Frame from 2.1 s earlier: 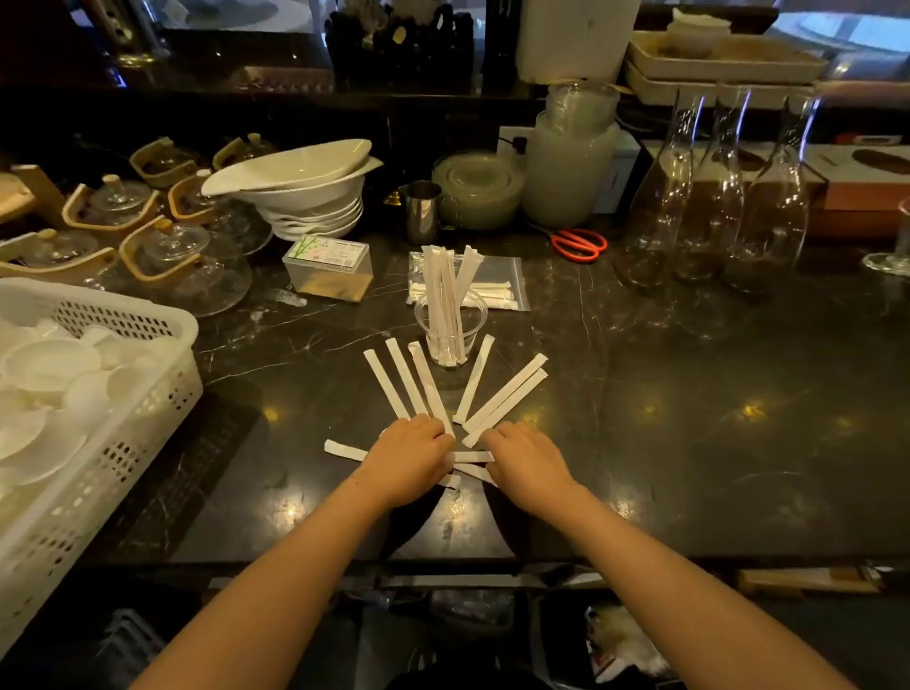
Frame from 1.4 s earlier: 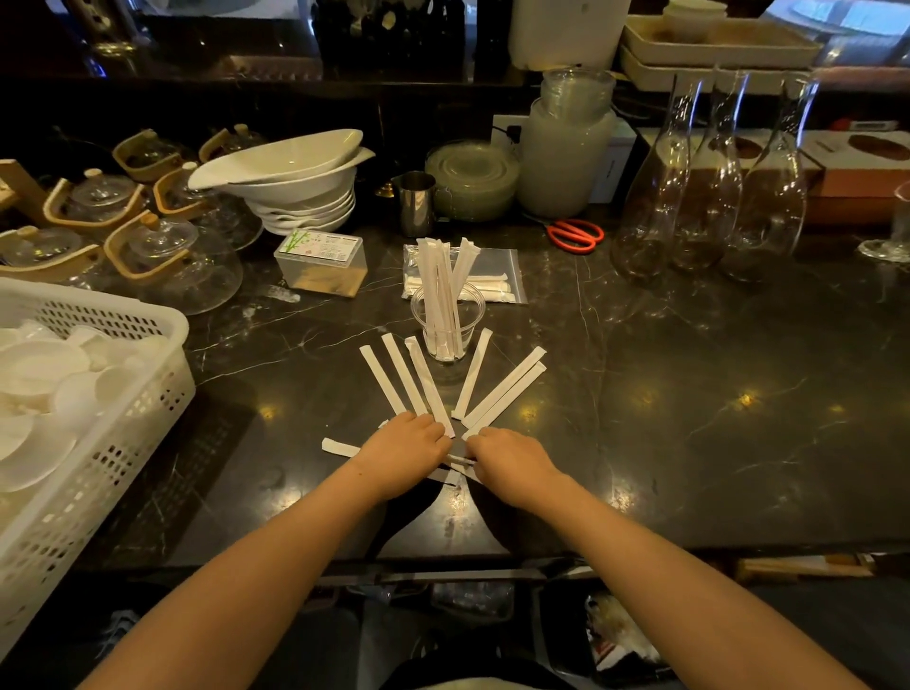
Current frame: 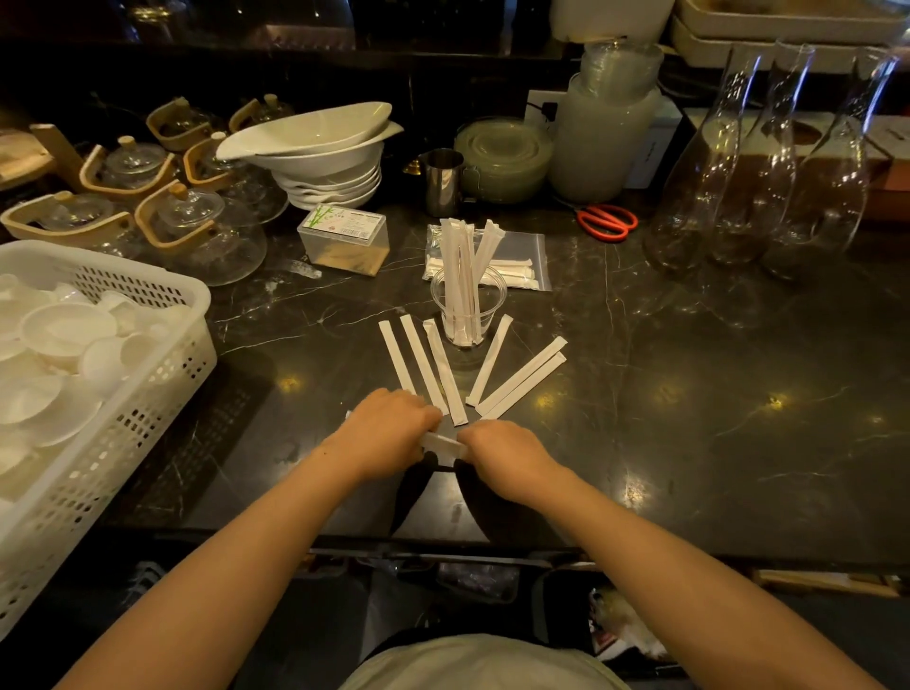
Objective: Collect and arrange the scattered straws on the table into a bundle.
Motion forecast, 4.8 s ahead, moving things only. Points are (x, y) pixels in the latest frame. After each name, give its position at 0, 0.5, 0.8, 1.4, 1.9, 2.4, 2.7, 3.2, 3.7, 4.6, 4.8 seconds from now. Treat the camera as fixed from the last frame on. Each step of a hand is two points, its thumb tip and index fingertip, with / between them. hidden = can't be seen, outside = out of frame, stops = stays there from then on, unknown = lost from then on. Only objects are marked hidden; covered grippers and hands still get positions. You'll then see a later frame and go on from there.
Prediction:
bundle of paper-wrapped straws: (438, 444) (464, 380) (482, 401) (451, 375) (440, 395) (427, 397) (434, 374) (426, 383) (365, 384) (352, 388) (355, 381)
small bunch of paper-wrapped straws: (512, 374) (512, 374) (512, 374) (511, 373) (513, 377) (506, 374) (482, 349) (429, 368) hidden hidden hidden
small bunch of paper-wrapped straws: (424, 364) (424, 364) (424, 364) (424, 364) (424, 364) (424, 364) (424, 364) (424, 364) (424, 364) (438, 375) (441, 380)
left hand: (424, 431)/(437, 417) (492, 377)/(497, 346) (499, 399)/(514, 397) (463, 367)/(475, 384) (465, 389)/(464, 393) (471, 400)/(458, 393) (489, 378)/(468, 363) (453, 389)/(460, 377) (396, 370)/(391, 393) (386, 383)/(367, 402) (392, 374)/(375, 390)
right hand: (471, 446)/(465, 443) (463, 409)/(456, 405) (479, 429)/(470, 420) (527, 377)/(493, 351) (516, 389)/(491, 372) (510, 383)/(510, 387) (470, 353)/(475, 357) (424, 380)/(417, 374) (402, 345)/(418, 335) (429, 373)/(433, 368) (429, 384)/(436, 379)

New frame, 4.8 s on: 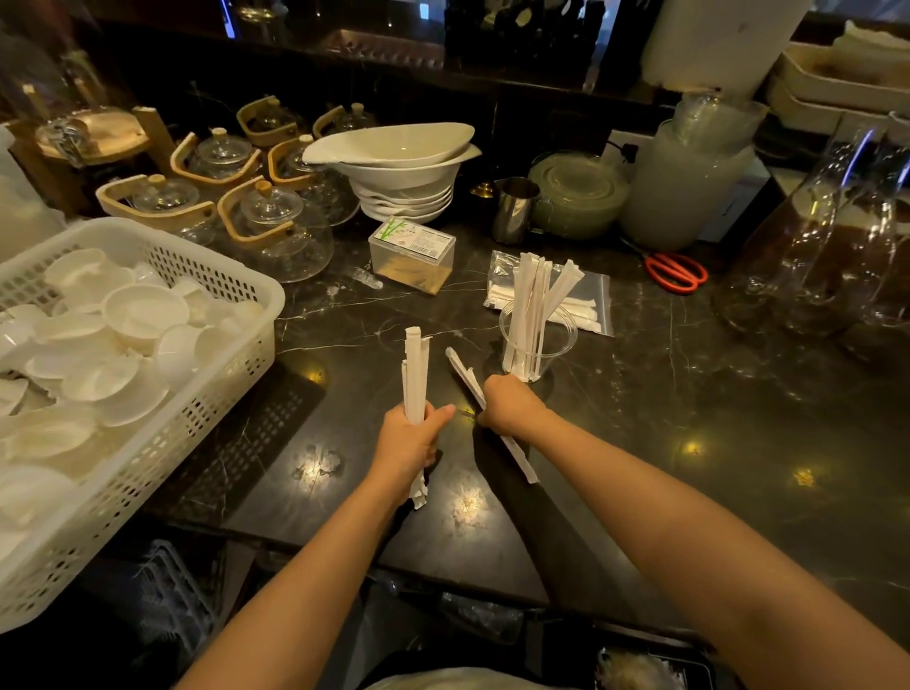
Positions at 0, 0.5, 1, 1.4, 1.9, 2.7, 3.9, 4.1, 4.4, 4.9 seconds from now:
bundle of paper-wrapped straws: (415, 407) (467, 394) (503, 379) (526, 382) (522, 390) (588, 256) (549, 303) (551, 299) (549, 305) (549, 296)
left hand: (452, 404)/(435, 420) (502, 388)/(499, 381) (517, 367)/(526, 358) (524, 382)/(542, 371) (524, 395)/(539, 392) (578, 288)/(584, 241) (547, 285)/(547, 272) (546, 277)/(547, 256) (540, 270)/(547, 254) (554, 199)/(556, 186)
right hand: (481, 417)/(488, 411) (476, 418)/(472, 416) (501, 373)/(518, 327) (484, 381)/(501, 336) (482, 400)/(486, 375) (555, 237)/(555, 229) (549, 268)/(548, 249) (563, 270)/(551, 246) (565, 276)/(547, 260) (564, 225)/(568, 196)

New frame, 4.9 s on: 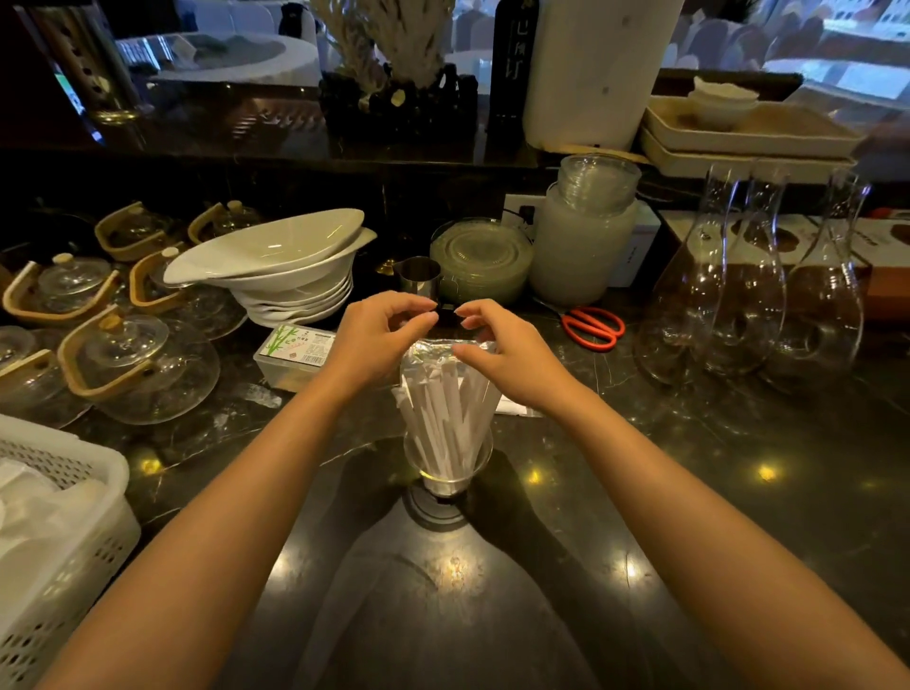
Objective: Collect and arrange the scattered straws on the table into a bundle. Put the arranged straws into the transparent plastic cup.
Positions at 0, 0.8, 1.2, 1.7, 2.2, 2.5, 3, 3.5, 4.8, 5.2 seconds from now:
clear plastic zip bag: (469, 368) (467, 377) (468, 378) (465, 339) (441, 259) (403, 348) (418, 496) (403, 533) (414, 542) (416, 540)
pack of paper-wrapped straws: (476, 400) (465, 388) (465, 394) (464, 357) (444, 295) (412, 410) (430, 581) (406, 657) (409, 644) (415, 639)
left hand: (433, 312)/(437, 293) (423, 371)/(401, 376) (418, 376)/(412, 385) (420, 336)/(419, 340) (372, 252)/(369, 269) (326, 383)/(325, 396) (383, 565)/(384, 581) (392, 471)/(397, 528) (427, 479)/(428, 512) (430, 469)/(439, 518)
right hand: (450, 339)/(451, 302) (495, 367)/(539, 362) (511, 393)/(526, 392) (517, 356)/(524, 359) (515, 261)/(523, 273) (464, 350)/(469, 333) (422, 484)/(431, 497) (385, 505)/(412, 528) (394, 507)/(409, 524) (405, 507)/(406, 528)

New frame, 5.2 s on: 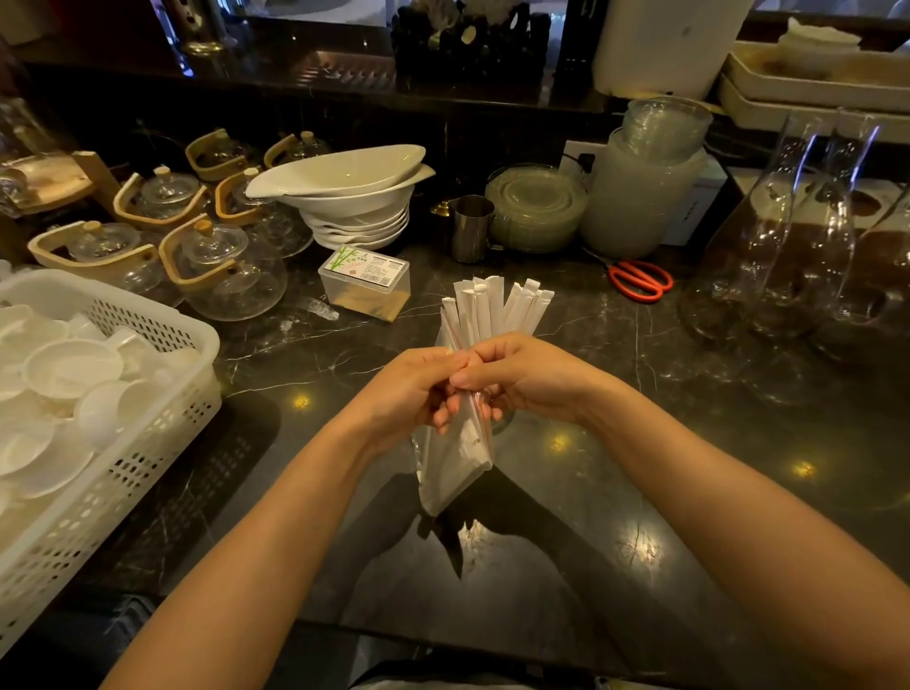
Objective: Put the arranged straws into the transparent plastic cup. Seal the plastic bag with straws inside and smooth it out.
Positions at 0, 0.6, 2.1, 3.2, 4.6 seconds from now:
clear plastic zip bag: (454, 427) (453, 416) (428, 385) (476, 216) (510, 210)
pack of paper-wrapped straws: (455, 460) (453, 456) (422, 411) (430, 223) (489, 316)
left hand: (475, 350)/(481, 386) (460, 352)/(462, 386) (447, 342)/(425, 352) (450, 220)/(459, 207) (504, 213)/(517, 194)
right hand: (450, 380)/(450, 392) (450, 368)/(460, 381) (428, 342)/(409, 316) (551, 288)/(530, 164) (505, 233)/(508, 202)

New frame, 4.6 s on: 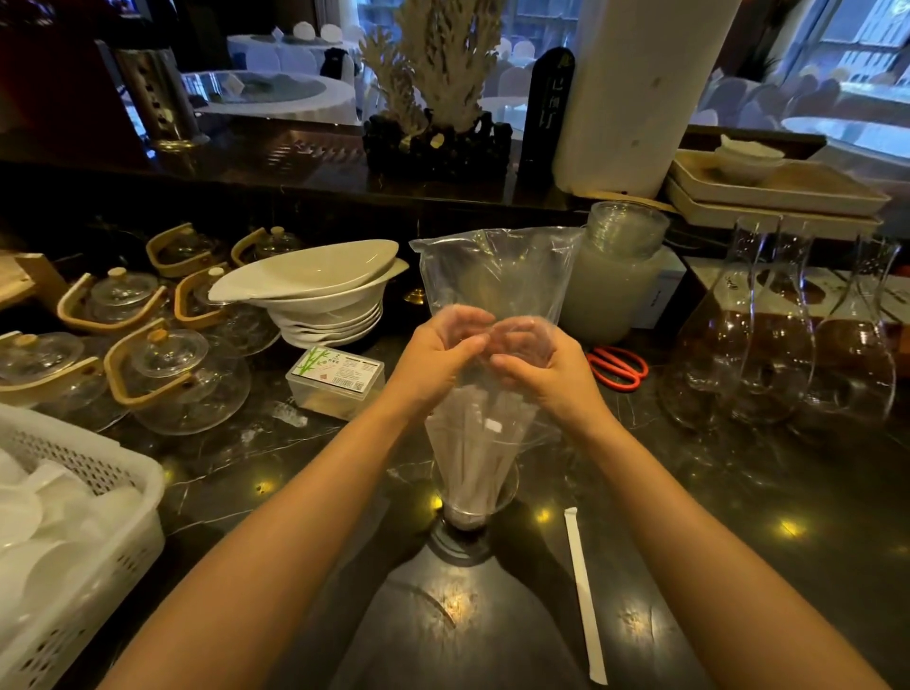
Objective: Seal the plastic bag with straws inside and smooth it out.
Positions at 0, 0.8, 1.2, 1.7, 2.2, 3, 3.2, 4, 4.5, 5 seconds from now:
clear plastic zip bag: (493, 334) (479, 225) (473, 302) (459, 484) (414, 583) (370, 556) (370, 541) (468, 263) (548, 200) (542, 326)
single paper-wrapped straw: (584, 595) (584, 595) (584, 595) (584, 595) (584, 599) (526, 442) (514, 461) hidden hidden hidden
left hand: (487, 335)/(500, 319) (434, 205)/(466, 212) (440, 293)/(467, 285) (430, 501)/(455, 482) (382, 619)/(405, 579) (334, 618)/(363, 544) (330, 606)/(365, 526) (413, 281)/(443, 262) (476, 263)/(477, 249) (512, 322)/(515, 329)
right hand: (489, 357)/(491, 330) (563, 286)/(570, 293) (573, 326)/(588, 338) (570, 484)/(577, 495) (569, 583)/(582, 578) (518, 435)/(517, 431) (506, 469)/(509, 467) (513, 344)/(531, 317) (645, 202)/(645, 189) (580, 254)/(583, 241)

